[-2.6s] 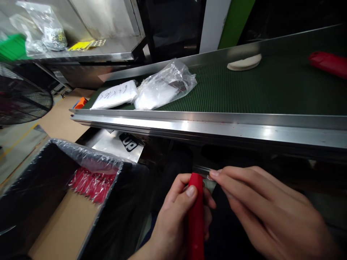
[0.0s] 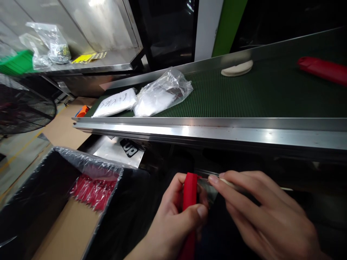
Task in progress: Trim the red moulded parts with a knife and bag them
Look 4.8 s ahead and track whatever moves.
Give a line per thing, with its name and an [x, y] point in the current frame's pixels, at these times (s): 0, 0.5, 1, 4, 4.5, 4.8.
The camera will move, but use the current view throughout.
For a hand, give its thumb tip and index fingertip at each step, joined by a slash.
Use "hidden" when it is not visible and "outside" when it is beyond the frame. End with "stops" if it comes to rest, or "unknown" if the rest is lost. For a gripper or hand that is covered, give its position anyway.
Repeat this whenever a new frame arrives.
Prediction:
red moulded plastic handle: [189, 219] [188, 218] [210, 235] [235, 72] [219, 91] [219, 91]
red moulded plastic handle: [326, 70] [326, 70] [326, 70] [326, 70] [326, 70] [291, 102]
cream-handled trimming knife: [244, 188] [246, 193] [255, 184] [246, 183] [256, 184] [264, 185]
left hand: [209, 206]/[200, 198] [199, 203]/[206, 195] [219, 248]/[221, 223] [238, 77]/[233, 73] [297, 68]/[341, 47] [344, 57]/outside
right hand: [231, 194]/[212, 178] [235, 201]/[216, 185] [241, 184]/[228, 168] [240, 182]/[227, 173] unknown

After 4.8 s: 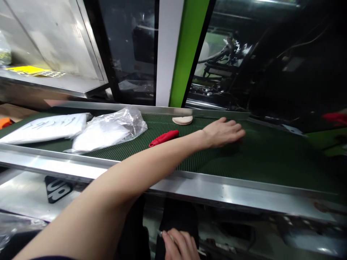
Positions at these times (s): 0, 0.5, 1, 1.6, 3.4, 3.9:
red moulded plastic handle: [209, 160] [127, 256] outside outside outside outside
cream-handled trimming knife: [190, 258] outside outside outside outside outside
left hand: [233, 135]/[241, 135] [136, 224]/[141, 215] outside outside outside outside

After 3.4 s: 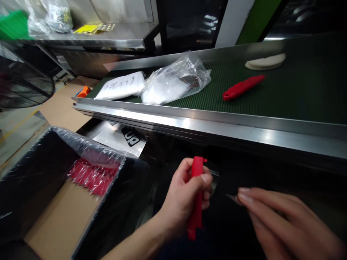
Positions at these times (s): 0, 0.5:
red moulded plastic handle: [196, 198] [204, 216]
cream-handled trimming knife: [266, 213] [263, 196]
left hand: [210, 174]/[205, 174] [225, 193]/[212, 191]
right hand: [258, 217]/[243, 202] [247, 203]/[228, 185]

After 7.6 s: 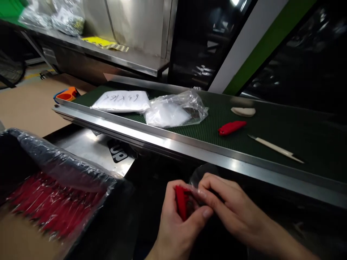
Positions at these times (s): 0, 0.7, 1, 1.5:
red moulded plastic handle: [181, 203] [208, 222] [217, 221] [230, 220]
small clear plastic bag: [197, 183] [203, 205] [205, 213] [209, 217]
left hand: [208, 206]/[191, 196] [205, 232]/[205, 200] [196, 205]/[194, 204] [202, 199]/[201, 205]
right hand: [202, 188]/[205, 202] [213, 232]/[209, 235] unknown

